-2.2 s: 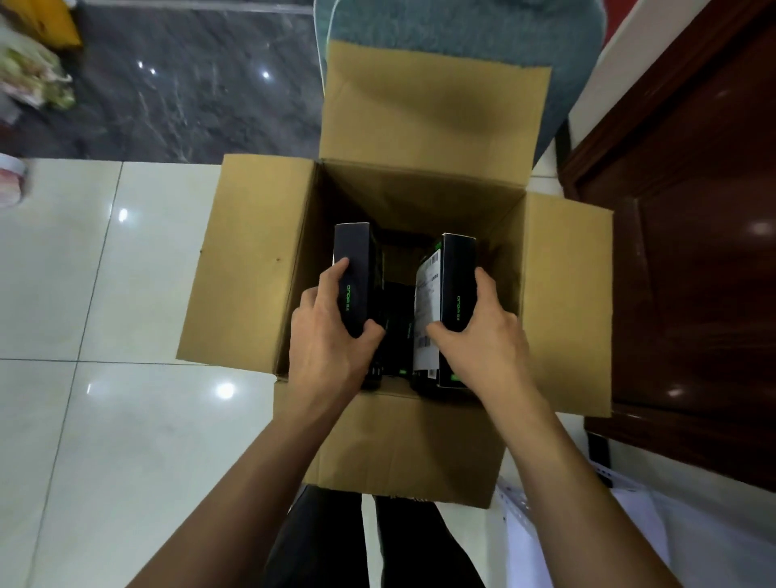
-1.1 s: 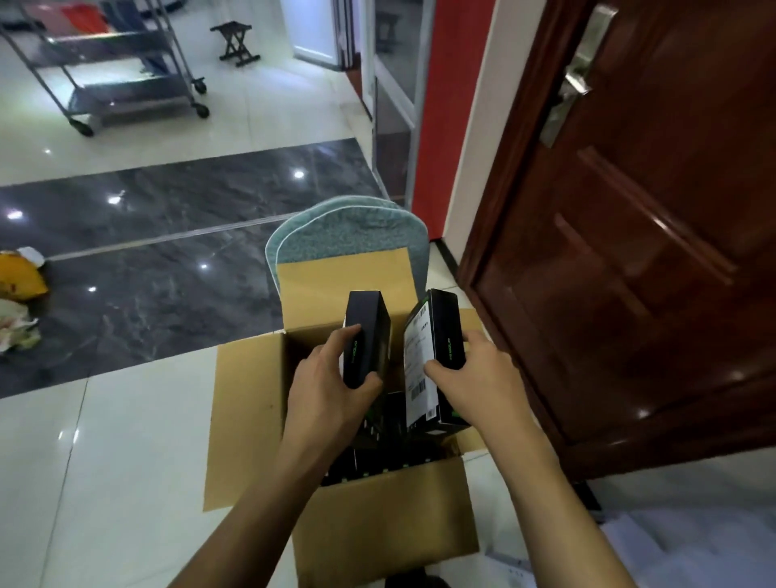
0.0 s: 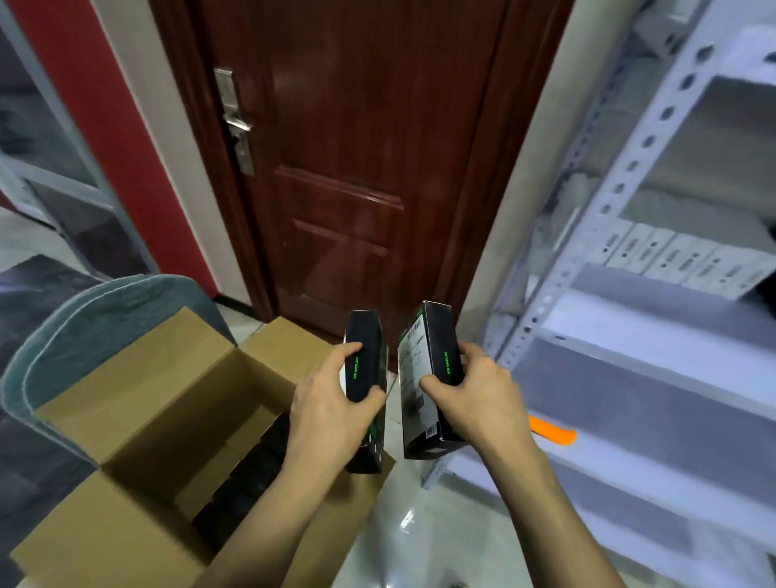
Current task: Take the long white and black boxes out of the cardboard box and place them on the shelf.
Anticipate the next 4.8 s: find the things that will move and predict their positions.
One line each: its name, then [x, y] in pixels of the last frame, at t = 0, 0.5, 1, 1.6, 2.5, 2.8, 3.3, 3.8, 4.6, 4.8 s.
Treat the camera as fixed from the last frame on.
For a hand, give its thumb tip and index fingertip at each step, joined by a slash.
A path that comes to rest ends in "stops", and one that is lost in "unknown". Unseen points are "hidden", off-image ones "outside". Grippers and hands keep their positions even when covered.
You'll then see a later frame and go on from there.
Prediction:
long black box with green logo: [365, 388] [550, 430] outside outside outside outside outside outside outside outside
long black box with white label: [429, 379] [601, 432] outside outside outside outside outside outside outside outside
left hand: [383, 385]/[364, 341] [577, 437]/[554, 379] outside outside outside outside outside outside outside outside
right hand: [431, 375]/[448, 349] [628, 433]/[639, 407] outside outside outside outside outside outside outside outside

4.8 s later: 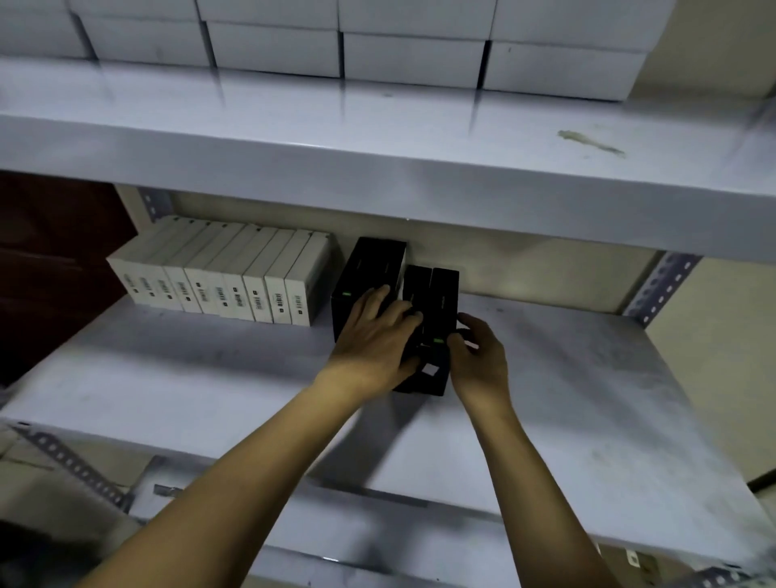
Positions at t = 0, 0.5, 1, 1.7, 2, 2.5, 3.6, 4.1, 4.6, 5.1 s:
long black box with green logo: [413, 325] [415, 301] [414, 296] [415, 292] [415, 292] [415, 292] hidden hidden hidden hidden
long black box with white label: [439, 330] [438, 306] [437, 301] [440, 296] [440, 296] [440, 296] hidden hidden hidden hidden
left hand: [422, 348]/[421, 303] [412, 324]/[421, 285] [412, 313]/[417, 277] [371, 362]/[373, 335] [312, 373]/[313, 351] [124, 419]/[127, 397] outside outside outside outside
right hand: [456, 333]/[456, 316] [451, 316]/[454, 298] [451, 310]/[453, 292] [420, 338]/[413, 321] [347, 355]/[341, 335] [173, 386]/[158, 373] outside outside outside outside

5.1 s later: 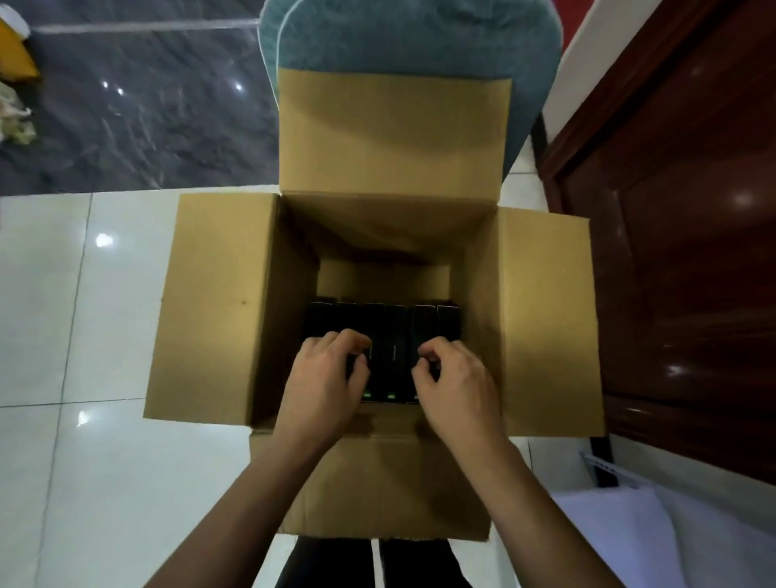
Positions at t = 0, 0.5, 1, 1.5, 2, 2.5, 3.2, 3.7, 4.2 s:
long black box with green marks: [367, 349] [367, 349] [368, 350] [365, 346] [365, 341] [364, 342] [372, 385] [347, 461] outside
long black box with colored stripe: [423, 350] [423, 350] [421, 351] [422, 351] [420, 342] [425, 344] [503, 381] [542, 469] outside
left hand: [364, 356]/[369, 335] [379, 317]/[376, 300] [382, 329]/[373, 297] [387, 333]/[380, 301] [380, 324]/[371, 287] [377, 315]/[365, 267] [397, 324]/[376, 237] [403, 365]/[400, 244] [464, 549]/[529, 386]
right hand: [420, 357]/[419, 346] [410, 322]/[420, 305] [407, 327]/[423, 302] [406, 340]/[425, 302] [410, 322]/[435, 283] [416, 313]/[454, 265] [492, 316]/[564, 240] [539, 371]/[679, 283] outside

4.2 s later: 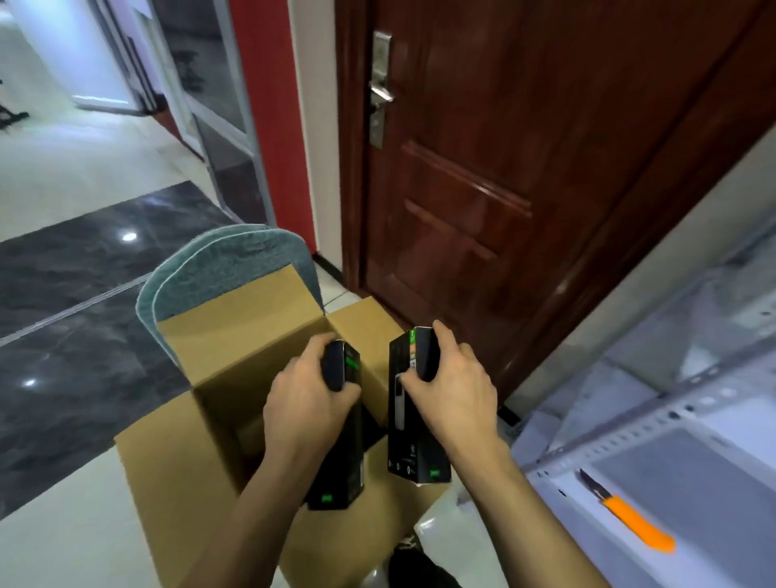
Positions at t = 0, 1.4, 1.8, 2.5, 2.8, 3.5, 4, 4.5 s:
long black box with green marks: [338, 424] outside outside outside outside outside outside outside
long black box with colored stripe: [417, 406] outside outside hidden outside outside outside outside
left hand: [350, 380]/[332, 329] outside outside unknown
right hand: [406, 364]/[439, 313] outside outside unknown

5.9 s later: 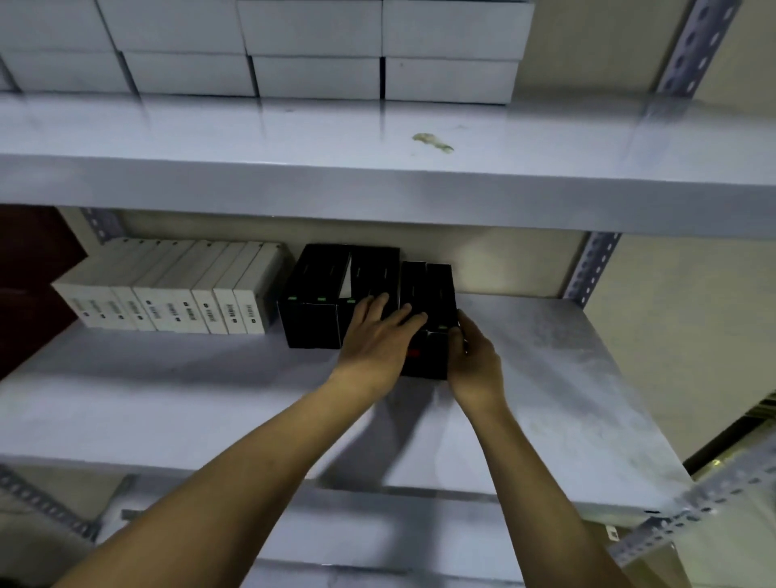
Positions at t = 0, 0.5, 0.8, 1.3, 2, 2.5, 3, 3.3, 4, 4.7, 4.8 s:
long black box with green marks: [413, 315] [413, 299] [412, 299] [409, 299] [409, 299] [409, 299] hidden hidden hidden hidden hidden
long black box with colored stripe: [441, 319] [436, 301] [436, 300] [436, 301] [436, 301] [436, 301] hidden hidden hidden hidden hidden
left hand: [398, 333]/[422, 298] [397, 327]/[417, 284] [401, 331]/[416, 284] [397, 355]/[403, 308] [310, 399]/[305, 374] [119, 458]/[114, 427] outside outside outside outside outside
right hand: [458, 328]/[452, 305] [453, 317]/[449, 289] [452, 318]/[450, 287] [445, 340]/[452, 322] [341, 371]/[334, 346] [165, 411]/[153, 392] outside outside outside outside outside

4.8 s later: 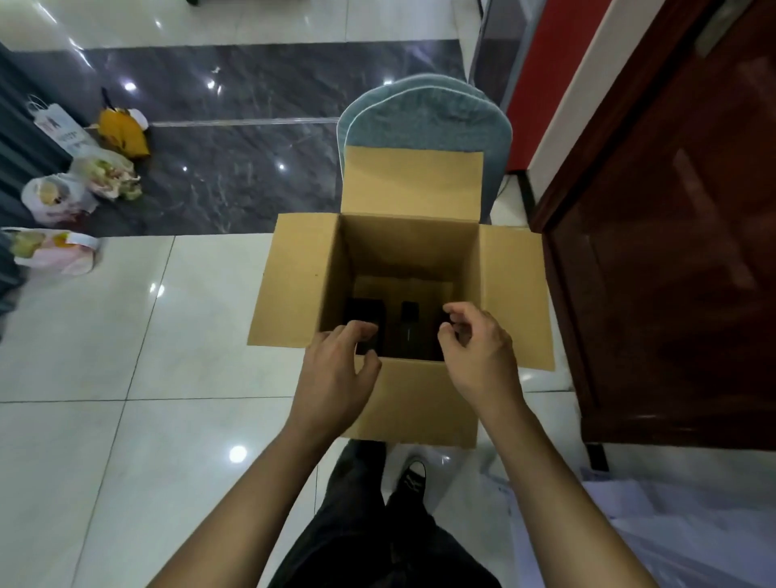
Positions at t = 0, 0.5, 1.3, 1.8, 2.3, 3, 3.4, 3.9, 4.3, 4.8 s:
long black box with green logo: [375, 325] [375, 325] [374, 323] [375, 327] [383, 327] [383, 301] [381, 287] [396, 282] [409, 280] [432, 314]
long black box with white label: [409, 331] [409, 331] [408, 326] [406, 327] [409, 328] [422, 307] [428, 289] [463, 284] [493, 300] [510, 379]
left hand: [376, 347]/[376, 322] [375, 311]/[376, 294] [381, 324]/[375, 294] [382, 328]/[376, 297] [389, 338]/[387, 297] [391, 313]/[375, 273] [392, 299]/[371, 263] [410, 292]/[383, 242] [426, 283]/[399, 224] [458, 323]/[463, 242]
right hand: [445, 322]/[446, 302] [429, 307]/[431, 294] [403, 331]/[419, 299] [393, 335]/[418, 296] [397, 335]/[423, 295] [415, 306]/[446, 273] [424, 286]/[458, 255] [458, 277]/[500, 237] [490, 286]/[543, 239] [525, 357]/[613, 320]

